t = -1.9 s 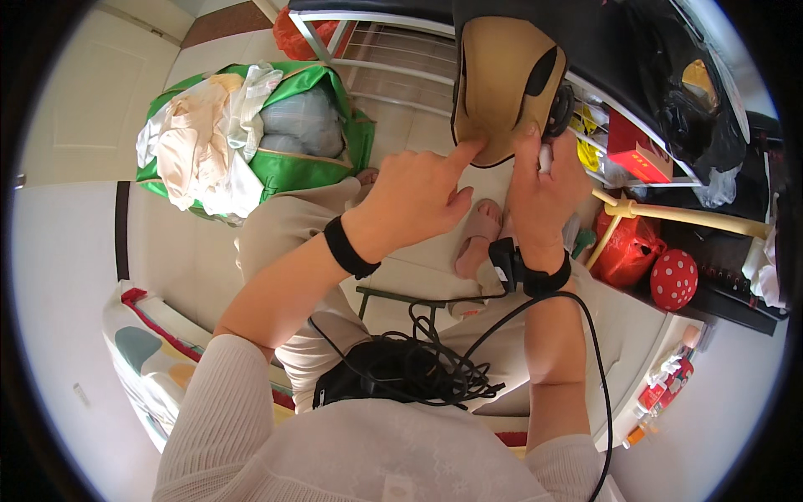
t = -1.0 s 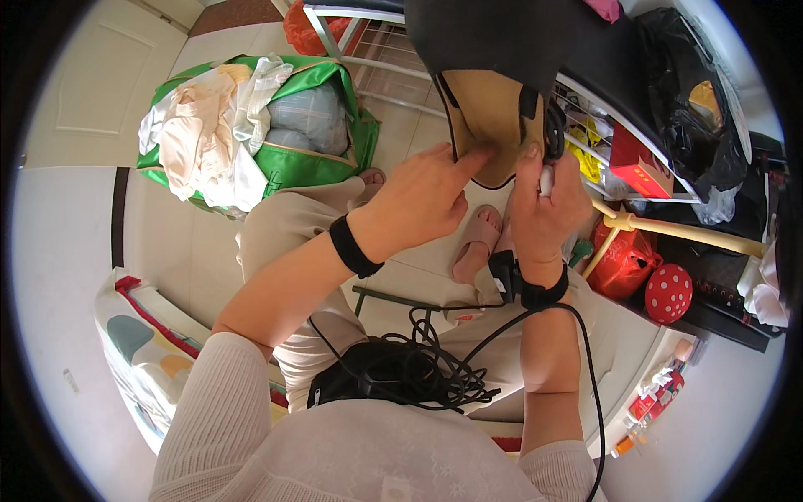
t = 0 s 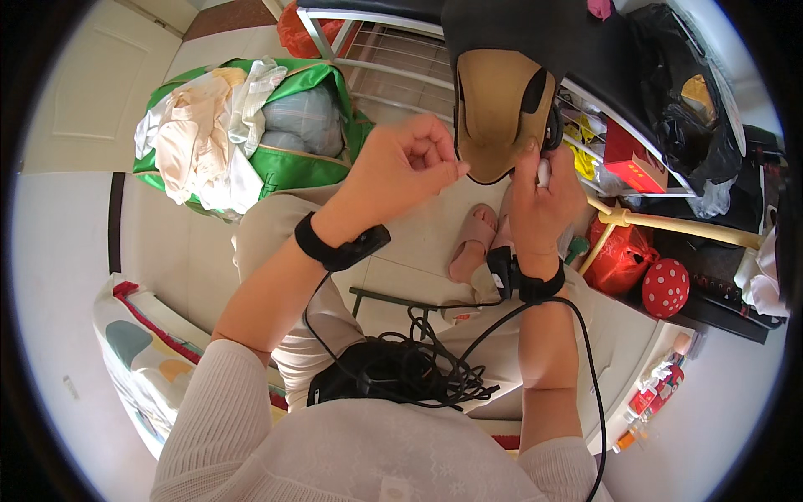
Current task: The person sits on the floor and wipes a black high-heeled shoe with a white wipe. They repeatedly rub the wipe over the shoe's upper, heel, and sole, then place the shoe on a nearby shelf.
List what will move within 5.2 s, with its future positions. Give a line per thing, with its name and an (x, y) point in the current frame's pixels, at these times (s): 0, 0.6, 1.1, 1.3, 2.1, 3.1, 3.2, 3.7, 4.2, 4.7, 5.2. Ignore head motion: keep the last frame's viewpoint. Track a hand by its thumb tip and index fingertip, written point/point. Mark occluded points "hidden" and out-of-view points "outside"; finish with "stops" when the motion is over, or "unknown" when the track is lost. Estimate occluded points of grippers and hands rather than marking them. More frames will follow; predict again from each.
black high-heeled shoe: (502, 85) (458, 67) (432, 110) (430, 129) (430, 85) (476, 143) (468, 128) (467, 112) (414, 142) (401, 162) (406, 153)
white wipe: (543, 172) (483, 170) (485, 172) (467, 176) (472, 174) (548, 133) (564, 131) (557, 120) (486, 107) (461, 109) (480, 99)
left hand: (461, 165)/(452, 160) (367, 71)/(439, 63) (374, 76)/(437, 79) (387, 97)/(435, 97) (376, 56)/(427, 51) (447, 95)/(498, 123) (436, 85)/(494, 107) (436, 79)/(496, 112) (441, 89)/(503, 111) (454, 109)/(506, 130) (433, 103)/(497, 136)
right hand: (525, 144)/(536, 142) (465, 151)/(473, 146) (490, 133)/(468, 132) (475, 137)/(462, 151) (476, 138)/(461, 132) (548, 130)/(566, 121) (571, 131)/(583, 124) (548, 121)/(557, 115) (487, 122)/(490, 104) (468, 130)/(466, 117) (493, 112)/(489, 100)

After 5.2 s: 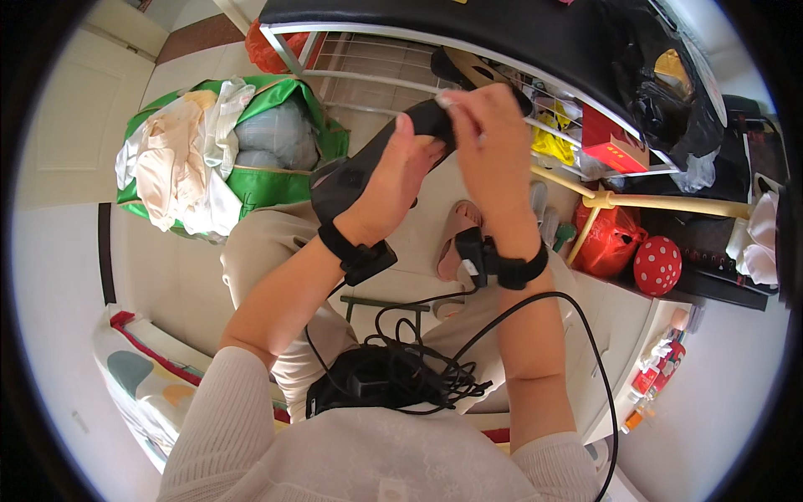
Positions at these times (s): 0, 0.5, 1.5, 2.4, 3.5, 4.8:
black high-heeled shoe: (374, 161) (404, 99) (411, 102) (427, 148) (458, 155) (488, 178)
white wipe: (444, 98) (435, 132) (456, 123) (424, 167) (473, 150) (532, 125)
left hand: (395, 109)/(465, 133) (323, 83)/(391, 120) (341, 84)/(394, 123) (478, 238)/(477, 200) (453, 236)/(461, 185) (436, 261)/(462, 225)
right hand: (459, 109)/(453, 98) (440, 143)/(438, 132) (449, 135)/(454, 125) (442, 170)/(433, 164) (485, 159)/(481, 151) (535, 127)/(535, 120)

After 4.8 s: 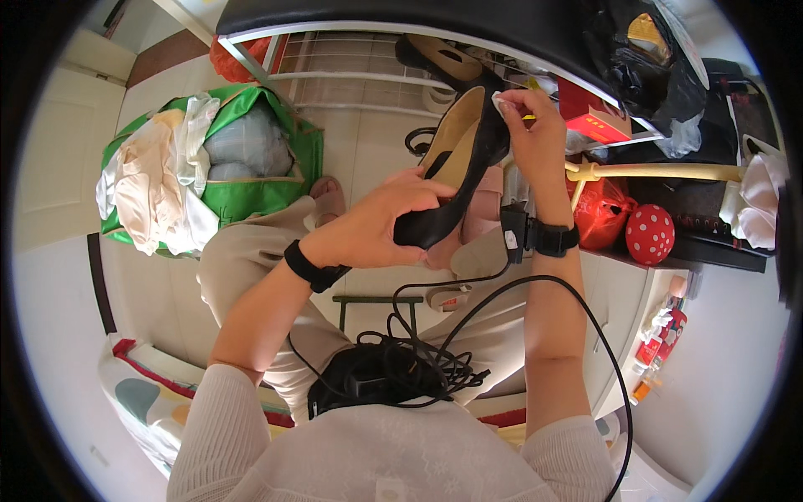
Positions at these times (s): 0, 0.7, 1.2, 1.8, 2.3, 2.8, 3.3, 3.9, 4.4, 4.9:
black high-heeled shoe: (458, 163) (453, 155) (438, 137) (439, 133) (414, 126) (461, 134) (410, 130) (390, 144) (401, 162) (406, 178)
white wipe: (499, 103) (501, 100) (494, 97) (510, 106) (547, 139) (513, 154) (471, 136) (465, 115) (423, 126) (436, 161)
left hand: (415, 254)/(437, 214) (420, 252)/(436, 199) (424, 232)/(441, 173) (428, 225)/(444, 168) (425, 212)/(426, 163) (434, 249)/(446, 194) (380, 115)/(409, 103) (332, 111)/(386, 120) (353, 113)/(404, 133) (399, 136)/(412, 147)
right hand: (503, 105)/(502, 97) (507, 102)/(505, 95) (500, 102)/(498, 94) (550, 88)/(541, 82) (570, 94)/(556, 92) (519, 88)/(504, 93) (429, 144)/(443, 94) (470, 130)/(457, 89) (435, 145)/(421, 126) (426, 142)/(418, 129)

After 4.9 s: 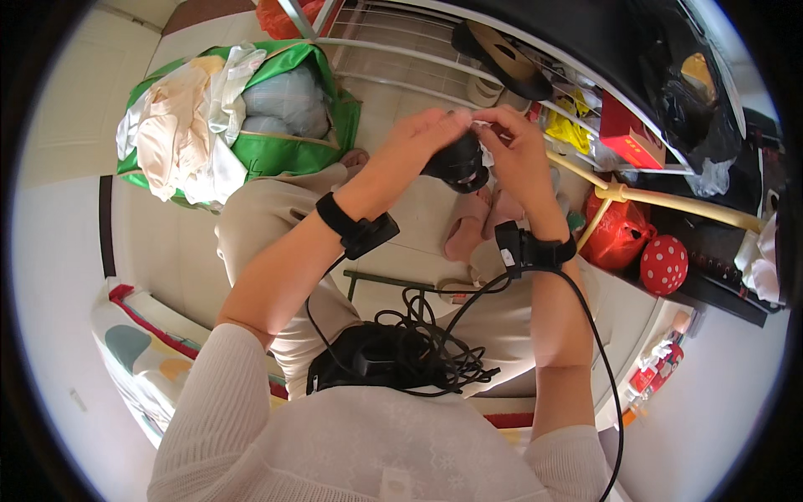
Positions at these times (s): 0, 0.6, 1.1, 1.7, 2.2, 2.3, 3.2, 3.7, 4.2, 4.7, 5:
black high-heeled shoe: (457, 161) (456, 148) (453, 157) (432, 159) (449, 157) (447, 154) (485, 149) (485, 153) (468, 150) (477, 158) (468, 191)
white wipe: (484, 151) (479, 132) (479, 146) (449, 155) (502, 129) (473, 149) (540, 108) (539, 109) (506, 129) (536, 117) (539, 126)
left hand: (460, 117)/(466, 132) (473, 176)/(466, 135) (454, 130)/(459, 123) (445, 129)/(452, 135) (457, 182)/(451, 158) (455, 180)/(451, 157) (463, 184)/(463, 137) (457, 185)/(458, 138) (460, 174)/(452, 139) (462, 187)/(462, 152) (460, 210)/(463, 179)
right hand: (477, 130)/(472, 116) (486, 139)/(479, 128) (497, 155)/(488, 149) (469, 175)/(463, 166) (500, 137)/(504, 129) (481, 146)/(483, 139) (543, 124)/(541, 106) (543, 120)/(540, 106) (510, 134)/(500, 111) (534, 136)/(527, 107) (514, 175)/(489, 156)

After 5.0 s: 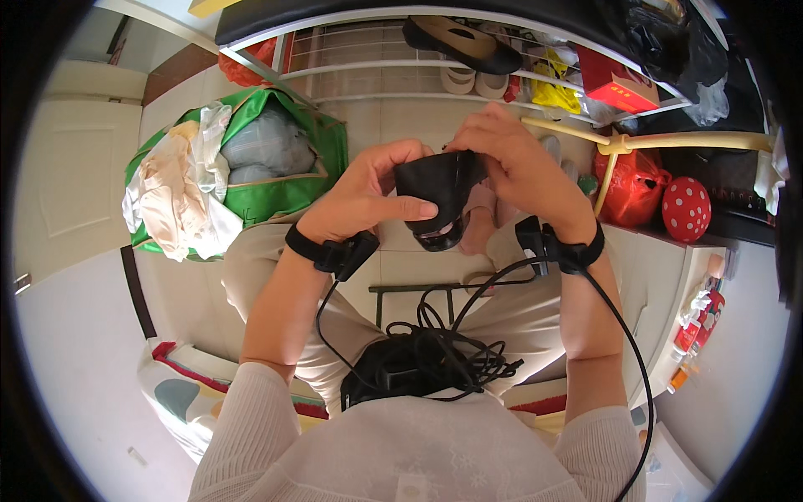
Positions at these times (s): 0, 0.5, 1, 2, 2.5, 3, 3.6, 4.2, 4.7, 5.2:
black high-heeled shoe: (439, 191) (440, 183) (431, 187) (407, 161) (403, 146) (397, 145) (412, 151) (406, 139) (389, 123) (400, 115)
white wipe: (504, 101) (515, 114) (524, 124) (455, 169) (445, 128) (427, 147) (453, 124) (436, 118) (455, 120) (495, 94)
left hand: (434, 213)/(432, 181) (429, 210)/(433, 181) (416, 203)/(418, 171) (417, 147)/(409, 138) (404, 124)/(394, 121) (397, 120)/(390, 117) (409, 123)/(403, 122) (378, 108)/(400, 104) (351, 102)/(375, 94) (377, 130)/(389, 106)
right hand: (491, 160)/(457, 147) (536, 120)/(526, 114) (533, 117)/(523, 103) (469, 163)/(446, 151) (459, 145)/(449, 128) (445, 159)/(428, 145) (456, 127)/(447, 109) (440, 130)/(433, 118) (452, 120)/(454, 110) (491, 98)/(494, 84)

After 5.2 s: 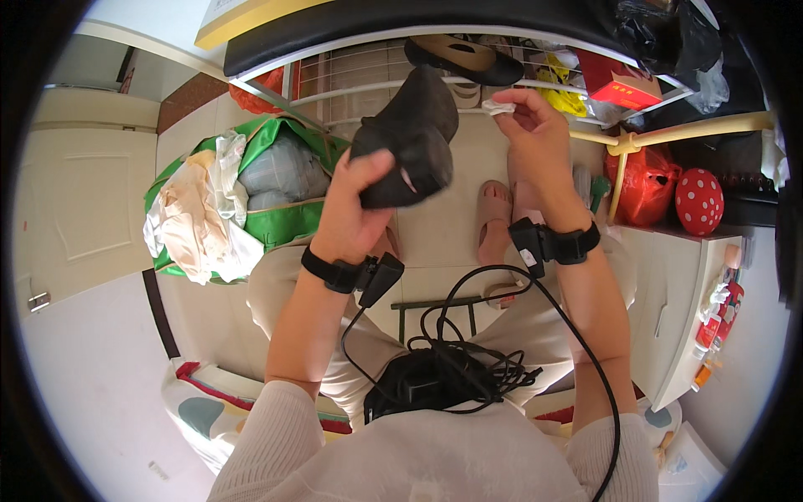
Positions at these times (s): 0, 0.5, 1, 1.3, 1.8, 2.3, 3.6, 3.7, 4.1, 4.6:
black high-heeled shoe: (406, 138) (465, 154) (470, 169) (462, 169) (463, 148) (428, 123) (405, 122) (401, 118) (395, 120) (380, 121)
white wipe: (498, 108) (511, 88) (536, 76) (559, 69) (560, 68) (513, 80) (453, 119) (450, 123) (475, 96) (542, 76)
left hand: (385, 154)/(396, 129) (454, 240)/(457, 190) (445, 251)/(461, 186) (425, 245)/(446, 172) (368, 210)/(416, 143) (339, 141)/(378, 117) (343, 125)/(375, 112) (341, 127)/(371, 112) (338, 126)/(365, 113) (323, 127)/(354, 113)
right hand: (494, 112)/(496, 98) (515, 102)/(514, 80) (537, 83)/(538, 67) (564, 77)/(564, 59) (558, 77)/(557, 61) (512, 89)/(514, 70) (461, 124)/(459, 111) (462, 126)/(456, 117) (499, 98)/(499, 86) (531, 80)/(539, 67)

